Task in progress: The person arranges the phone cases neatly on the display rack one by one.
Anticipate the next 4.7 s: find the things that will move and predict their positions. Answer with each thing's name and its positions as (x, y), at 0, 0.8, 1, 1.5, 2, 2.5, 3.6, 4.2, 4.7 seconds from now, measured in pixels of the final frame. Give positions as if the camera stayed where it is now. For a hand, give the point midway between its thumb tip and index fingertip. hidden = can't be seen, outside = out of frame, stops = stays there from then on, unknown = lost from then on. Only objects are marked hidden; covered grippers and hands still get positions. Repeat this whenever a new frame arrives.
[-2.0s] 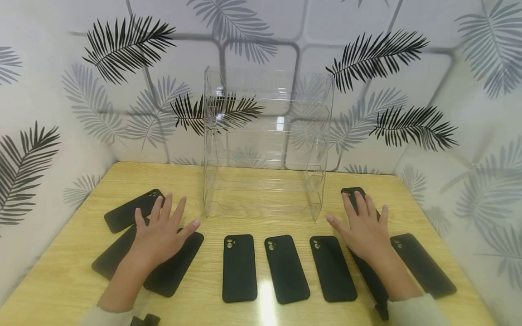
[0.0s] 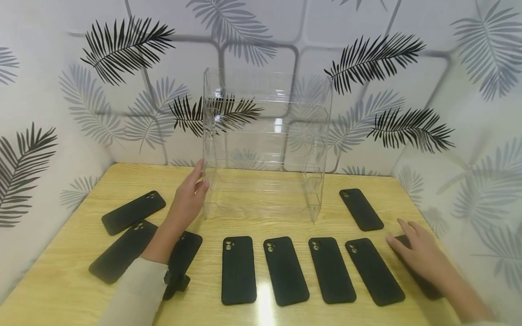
black phone case: (420, 267) (419, 267) (419, 267) (417, 269) (411, 259) (393, 239) (350, 179) (327, 147) (310, 123)
right hand: (385, 221) (382, 232) (382, 233) (381, 235) (381, 224) (367, 208) (336, 153) (316, 123) (300, 100)

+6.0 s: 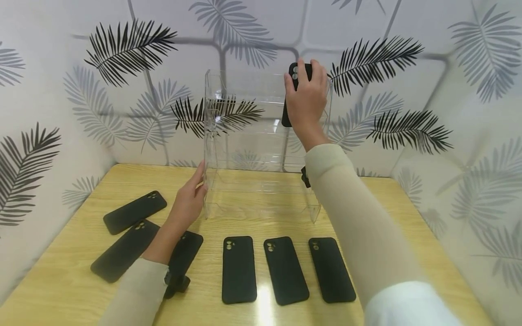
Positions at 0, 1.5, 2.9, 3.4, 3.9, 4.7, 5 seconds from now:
right hand: (292, 73) (293, 84) (341, 162) (342, 184) (341, 191) (343, 189) (349, 181)

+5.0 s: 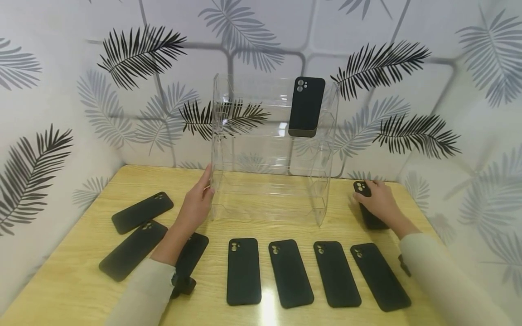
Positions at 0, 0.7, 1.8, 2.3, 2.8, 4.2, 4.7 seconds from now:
black phone case: (371, 205) (372, 174) (329, 139) (306, 125) (291, 100) (275, 99) (276, 103)
right hand: (354, 185) (361, 151) (319, 117) (298, 104) (286, 81) (270, 81) (271, 88)

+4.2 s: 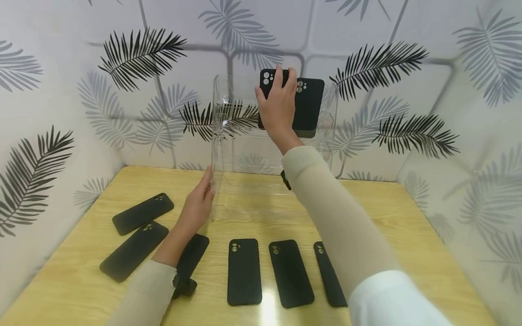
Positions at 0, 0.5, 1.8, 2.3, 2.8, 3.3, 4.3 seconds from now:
right hand: (270, 82) (270, 89) (290, 128) (316, 181) (340, 220) (351, 237) (350, 244)

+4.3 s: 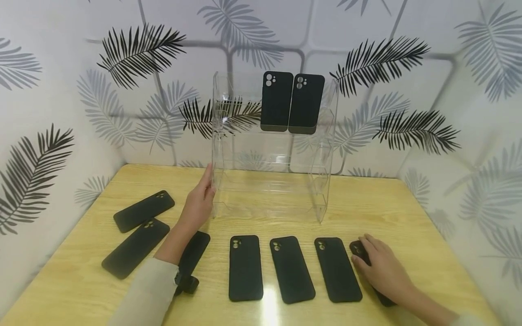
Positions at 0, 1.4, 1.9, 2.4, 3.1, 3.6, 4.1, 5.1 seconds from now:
black phone case: (376, 273) (328, 196) (301, 160) (280, 132) (256, 94) (246, 93) (243, 97) (244, 99)
right hand: (350, 240) (312, 170) (290, 137) (271, 111) (253, 75) (243, 74) (239, 79) (239, 85)

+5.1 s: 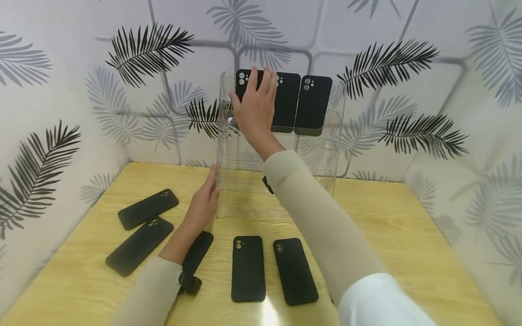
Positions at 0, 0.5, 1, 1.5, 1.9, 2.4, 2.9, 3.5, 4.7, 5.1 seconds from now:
black phone case: (342, 274) (342, 274) (342, 274) (342, 274) (342, 274) (342, 274) (341, 273) (341, 271) (342, 191) (333, 165)
right hand: (246, 85) (252, 114) (268, 164) (295, 205) (316, 225) (324, 240) (322, 242) (325, 240) (333, 169) (325, 144)

